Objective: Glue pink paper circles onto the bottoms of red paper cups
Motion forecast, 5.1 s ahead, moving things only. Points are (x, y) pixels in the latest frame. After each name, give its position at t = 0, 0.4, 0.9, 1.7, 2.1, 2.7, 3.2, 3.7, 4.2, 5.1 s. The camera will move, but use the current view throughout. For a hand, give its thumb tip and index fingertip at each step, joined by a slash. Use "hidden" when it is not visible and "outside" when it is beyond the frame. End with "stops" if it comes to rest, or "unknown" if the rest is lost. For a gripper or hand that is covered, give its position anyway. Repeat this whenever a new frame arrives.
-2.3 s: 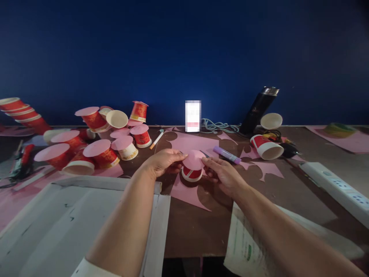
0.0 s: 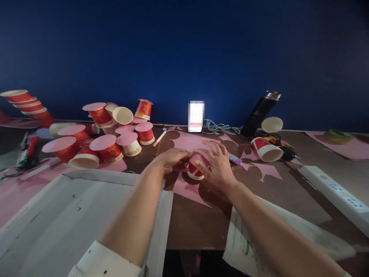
left hand: (195, 154)/(193, 157) (195, 154)/(193, 156) (196, 153)/(192, 157) (194, 154)/(191, 156) (196, 154)/(191, 156) (196, 154)/(191, 157) (198, 157)/(190, 158) (199, 158)/(191, 159) (200, 161)/(191, 158) (200, 156)/(193, 158)
right hand: (194, 162)/(194, 152) (194, 161)/(195, 151) (200, 161)/(203, 144) (205, 160)/(206, 145) (209, 158)/(205, 146) (207, 158)/(206, 147) (207, 158)/(205, 149) (202, 162)/(203, 150) stops

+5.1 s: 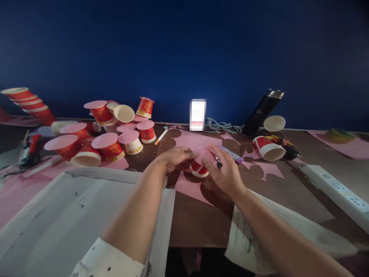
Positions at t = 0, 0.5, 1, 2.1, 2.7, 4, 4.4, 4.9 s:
red paper cup with pink circle base: (200, 165) (200, 164) (201, 164) (204, 163) (204, 164) (208, 164) (209, 163) (211, 162)
left hand: (203, 155)/(195, 157) (200, 146)/(193, 153) (199, 146)/(194, 153) (201, 145)/(197, 153) (203, 147)/(199, 153) (202, 147)/(199, 154) (203, 147)/(199, 154) (210, 159)/(206, 145)
right hand: (204, 160)/(207, 147) (204, 160)/(206, 147) (213, 152)/(215, 144) (212, 145)/(212, 144) (207, 146)/(207, 144) (214, 147)/(211, 147) (215, 148)/(212, 147) (211, 162)/(210, 145)

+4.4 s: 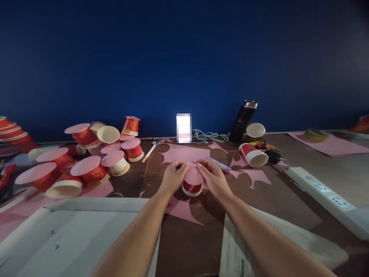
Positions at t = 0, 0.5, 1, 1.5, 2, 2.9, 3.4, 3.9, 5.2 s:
red paper cup with pink circle base: (193, 180) (193, 179) (194, 179) (185, 168) (176, 156) (96, 137) (96, 145) (100, 146) (100, 146)
left hand: (188, 162)/(186, 169) (194, 175)/(191, 160) (191, 181)/(192, 161) (191, 175)/(192, 166) (179, 157)/(181, 159) (115, 143)/(94, 141) (110, 149)/(90, 150) unknown
right hand: (198, 163)/(197, 161) (195, 178)/(195, 159) (195, 184)/(194, 161) (194, 189)/(197, 159) (188, 186)/(191, 166) (182, 195)/(176, 192) (183, 193)/(177, 191) (185, 188)/(180, 188) (210, 157)/(206, 157)

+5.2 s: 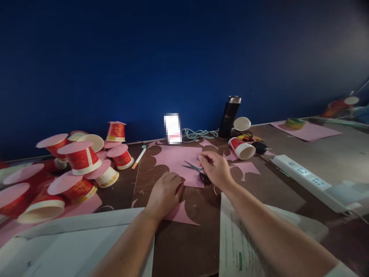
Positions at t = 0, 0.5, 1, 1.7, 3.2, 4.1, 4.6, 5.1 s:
red paper cup: hidden hidden hidden (169, 163) (154, 157) (156, 157) (156, 157) (148, 155)
short stack of red paper cups: (242, 148) (241, 148) (227, 142) (182, 163) (243, 156) stops
black-handled scissors: (200, 172) (200, 172) (200, 172) (200, 172) (200, 172) (203, 168) (210, 164) (211, 166)
purple glue stick: (209, 162) (209, 162) (209, 162) (209, 162) (199, 161) (204, 152) stops
left hand: (182, 184)/(184, 183) (179, 181)/(182, 180) (179, 180)/(182, 179) (181, 175)/(179, 176) (153, 169)/(154, 171) (155, 170)/(155, 172) (154, 169)/(155, 172) (147, 167)/(146, 169)
right hand: (200, 156)/(197, 156) (237, 151)/(242, 154) (232, 148)/(229, 148) (187, 174)/(188, 176) (202, 165)/(199, 160) (211, 166)/(208, 163) (213, 160)/(210, 153) (182, 207)/(177, 183)

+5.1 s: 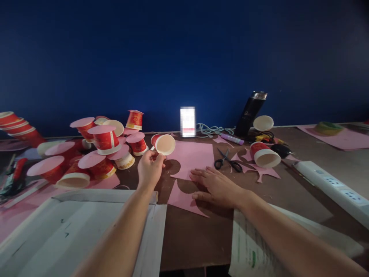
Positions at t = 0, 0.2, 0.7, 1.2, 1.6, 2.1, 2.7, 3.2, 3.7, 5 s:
red paper cup: (163, 144) (159, 142) (162, 140) (172, 142) (192, 159) (192, 168) (187, 165) (187, 166) (188, 171) (187, 171)
large pink paper sheet with cutouts: (193, 160) (187, 167) (187, 177) (203, 173) (206, 172) stops
small pink paper scrap: (184, 200) (185, 201) (204, 220) (214, 213) stops
left hand: (162, 155)/(161, 157) (158, 153)/(157, 155) (160, 152)/(157, 154) (166, 158)/(165, 159) (177, 168)/(179, 169) (170, 166)/(177, 164) (181, 164)/(176, 154) (185, 171)/(182, 162) (185, 176)/(181, 169) (153, 156)/(151, 158)
right hand: (193, 197)/(189, 175) (196, 194)/(196, 191) (191, 204)/(182, 186) (203, 176)/(203, 178) (202, 161)/(198, 159) (195, 176)/(197, 162) (198, 174)/(198, 158) (201, 175)/(196, 161) (204, 175)/(196, 166) (202, 174)/(196, 168)

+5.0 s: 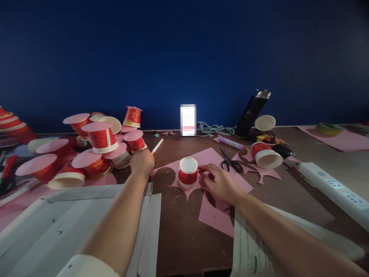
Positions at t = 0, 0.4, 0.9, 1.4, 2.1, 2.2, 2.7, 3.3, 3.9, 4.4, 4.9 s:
white marker with orange ends: (156, 148) (175, 138) (232, 168) (260, 143) (216, 176) (216, 176) (207, 186) (204, 189) (212, 176) (212, 165) (209, 162)
orange marker cap: hidden hidden (204, 169) (179, 153) hidden hidden hidden hidden hidden hidden hidden
left hand: (151, 155)/(150, 157) (168, 147)/(167, 145) (205, 175)/(202, 168) (183, 155)/(177, 161) (173, 155)/(175, 146) (182, 158)/(187, 149) (196, 171)/(202, 162) stops
right hand: (203, 175)/(196, 169) (213, 164)/(210, 152) (223, 169)/(217, 164) (251, 139)/(249, 143) (204, 184)/(201, 181) (203, 184)/(200, 182) (197, 193)/(191, 187) (197, 194)/(189, 187) (202, 179)/(203, 182) (203, 169)/(206, 175) (201, 165)/(206, 172)

